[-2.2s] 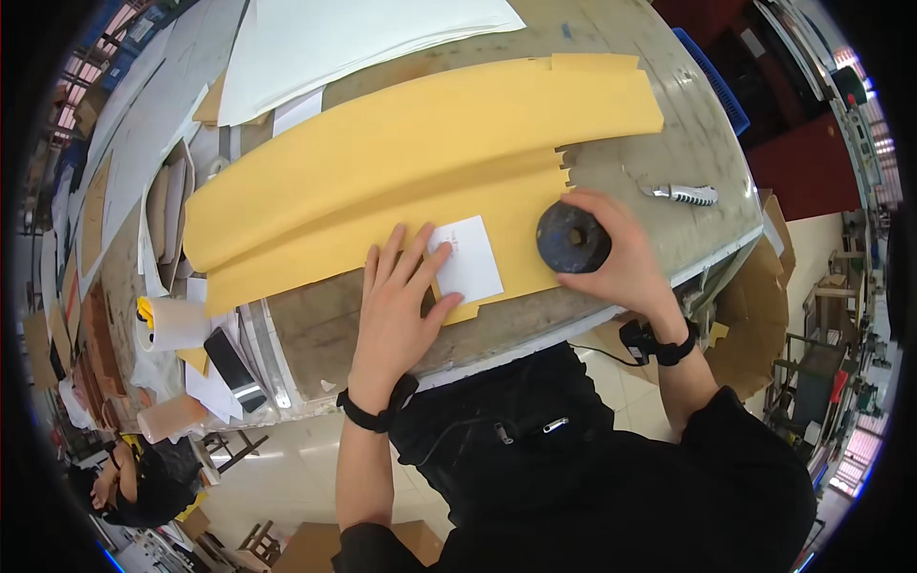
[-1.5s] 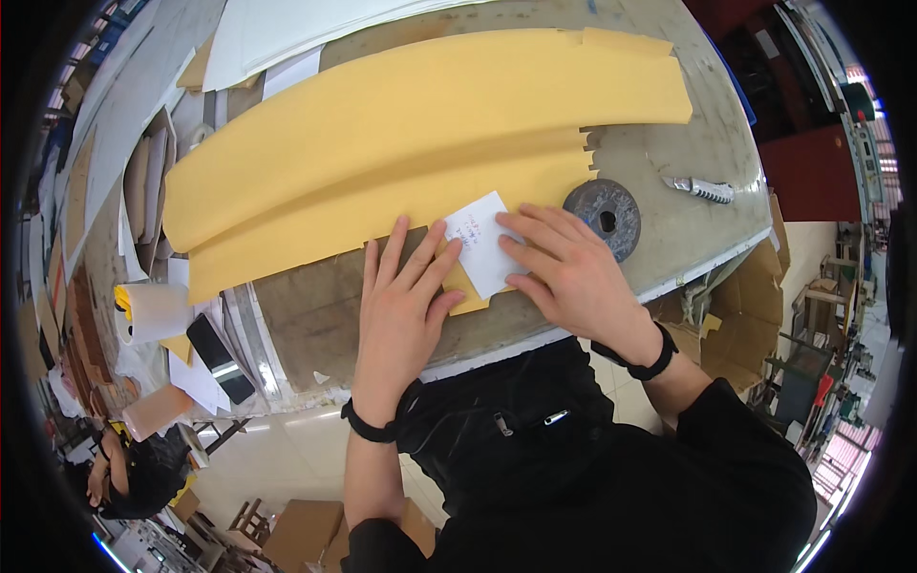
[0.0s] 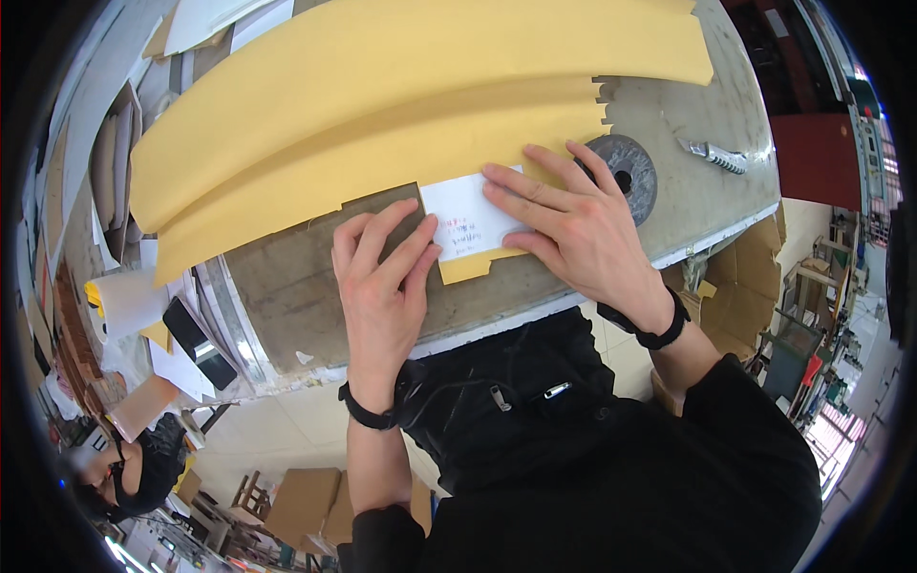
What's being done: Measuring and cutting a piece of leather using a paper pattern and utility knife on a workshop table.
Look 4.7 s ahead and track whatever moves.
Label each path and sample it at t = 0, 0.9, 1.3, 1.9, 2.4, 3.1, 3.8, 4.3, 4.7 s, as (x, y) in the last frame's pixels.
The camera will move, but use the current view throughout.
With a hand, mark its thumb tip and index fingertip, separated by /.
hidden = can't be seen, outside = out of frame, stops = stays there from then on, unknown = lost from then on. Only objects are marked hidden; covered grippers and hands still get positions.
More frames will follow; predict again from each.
left hand: (431, 251)/(433, 223) (434, 248)/(436, 221) (431, 240)/(433, 221) (435, 240)/(435, 219) (440, 245)/(436, 221) (451, 249)/(461, 201) (548, 299)/(490, 215) (512, 293)/(499, 207) (517, 293)/(498, 205)
right hand: (513, 243)/(495, 191) (514, 240)/(492, 188) (518, 240)/(492, 189) (520, 237)/(494, 186) (520, 234)/(494, 186) (511, 239)/(487, 191) (520, 240)/(489, 191) (578, 248)/(560, 166) (586, 226)/(574, 158)

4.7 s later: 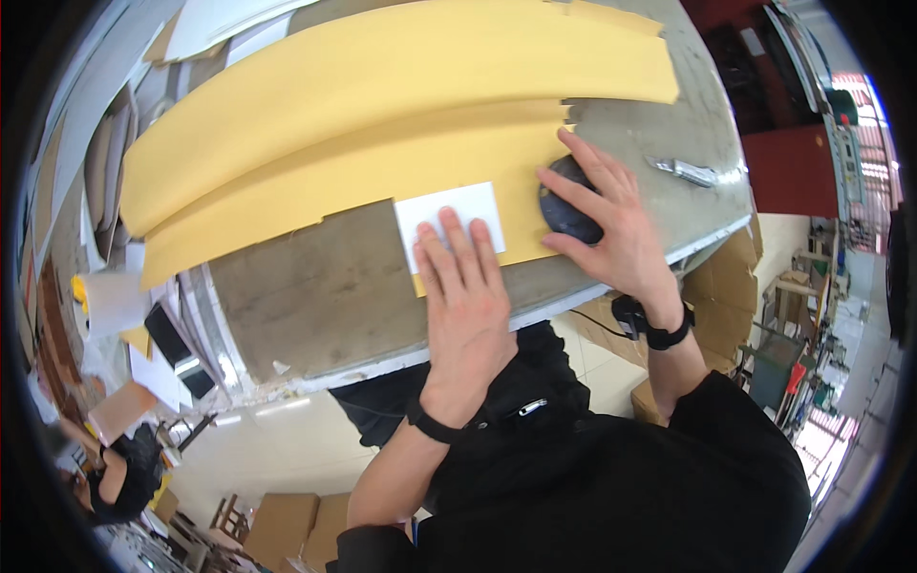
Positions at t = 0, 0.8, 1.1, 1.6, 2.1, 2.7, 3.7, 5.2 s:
round dark metal weight: (576, 199) (599, 218) stops
utility knife with striped grip: (683, 170) (683, 170) (683, 170) (546, 155) (468, 183) (467, 184) (471, 181) (521, 172)
right hand: (556, 242)/(543, 176) (590, 258)/(592, 187) (678, 188)/(685, 156) (587, 167)/(566, 141) (503, 194)/(472, 170) (504, 193)/(473, 170) (506, 188)/(480, 166) (551, 179)/(522, 158)

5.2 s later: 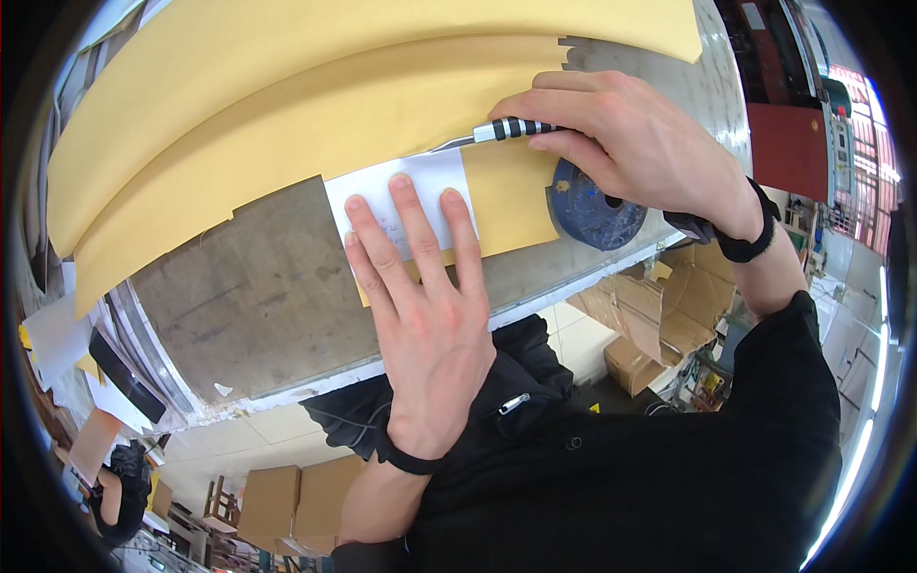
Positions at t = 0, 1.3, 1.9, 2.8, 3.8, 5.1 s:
utility knife with striped grip: (502, 130) (555, 124) (555, 247) (508, 254) (511, 276) (603, 364)
left hand: (448, 283)/(443, 198) (446, 283)/(445, 195) (473, 312)/(441, 189) (464, 301)/(439, 189) (459, 299)/(438, 186) (465, 312)/(442, 186)
right hand: (541, 141)/(503, 112) (595, 138)/(559, 108) (515, 279)/(525, 201) (482, 279)/(499, 203) (492, 302)/(502, 232) (574, 360)/(594, 298)

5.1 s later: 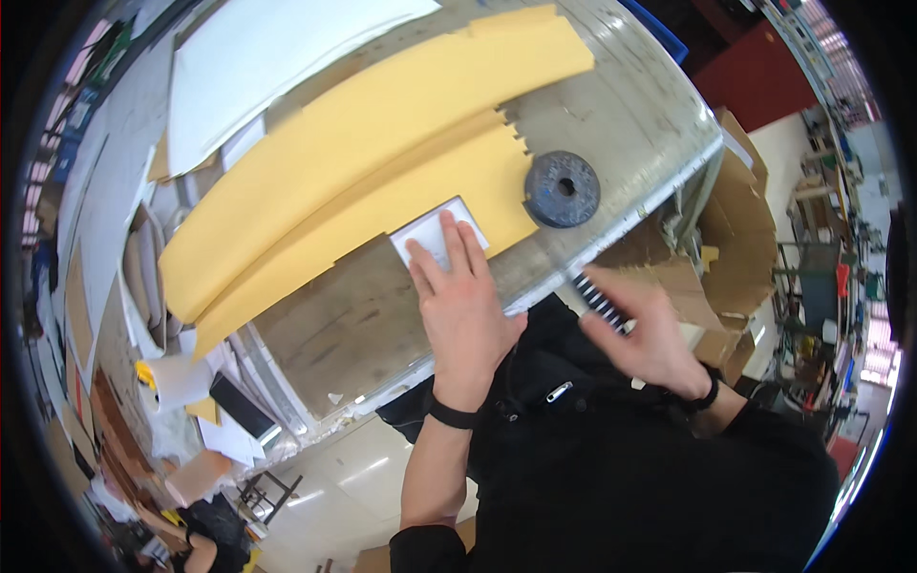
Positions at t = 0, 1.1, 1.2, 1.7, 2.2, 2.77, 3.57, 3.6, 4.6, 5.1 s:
round dark metal weight: (562, 189) (557, 187) (562, 188) (447, 181) (424, 200) (405, 274) hidden hidden hidden hidden
utility knife with striped grip: (593, 295) (591, 128) (591, 128) (591, 128) (591, 128) (591, 128) hidden hidden hidden hidden
left hand: (512, 316)/(462, 227) (499, 302)/(457, 223) (500, 307)/(458, 220) (500, 313)/(461, 225) (498, 311)/(464, 231) (497, 348)/(437, 304) (583, 533)/(583, 539) (577, 531)/(575, 537) outside unknown
right hand: (589, 313)/(583, 261) (562, 215)/(544, 152) (562, 220)/(542, 154) (470, 212)/(435, 179) (460, 224)/(413, 194) (432, 399)/(398, 393) (323, 313)/(277, 349) (323, 312)/(277, 348) (338, 315)/(284, 348) (340, 337)/(288, 356)

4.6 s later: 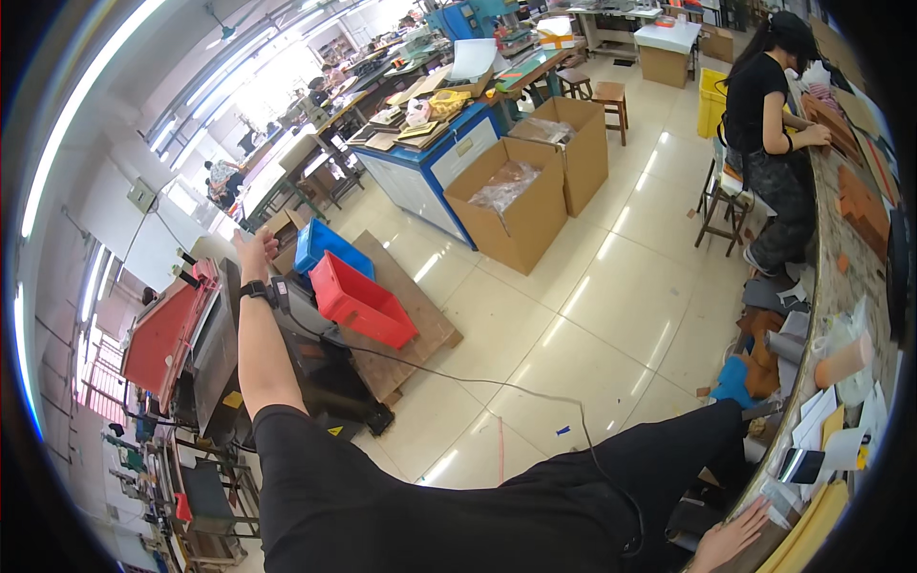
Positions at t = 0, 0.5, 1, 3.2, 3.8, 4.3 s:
left hand: (266, 228)/(237, 233) (345, 195)/(246, 143) (547, 253)/(240, 92) (647, 484)/(680, 423) (642, 488)/(680, 426) (641, 488)/(674, 427)

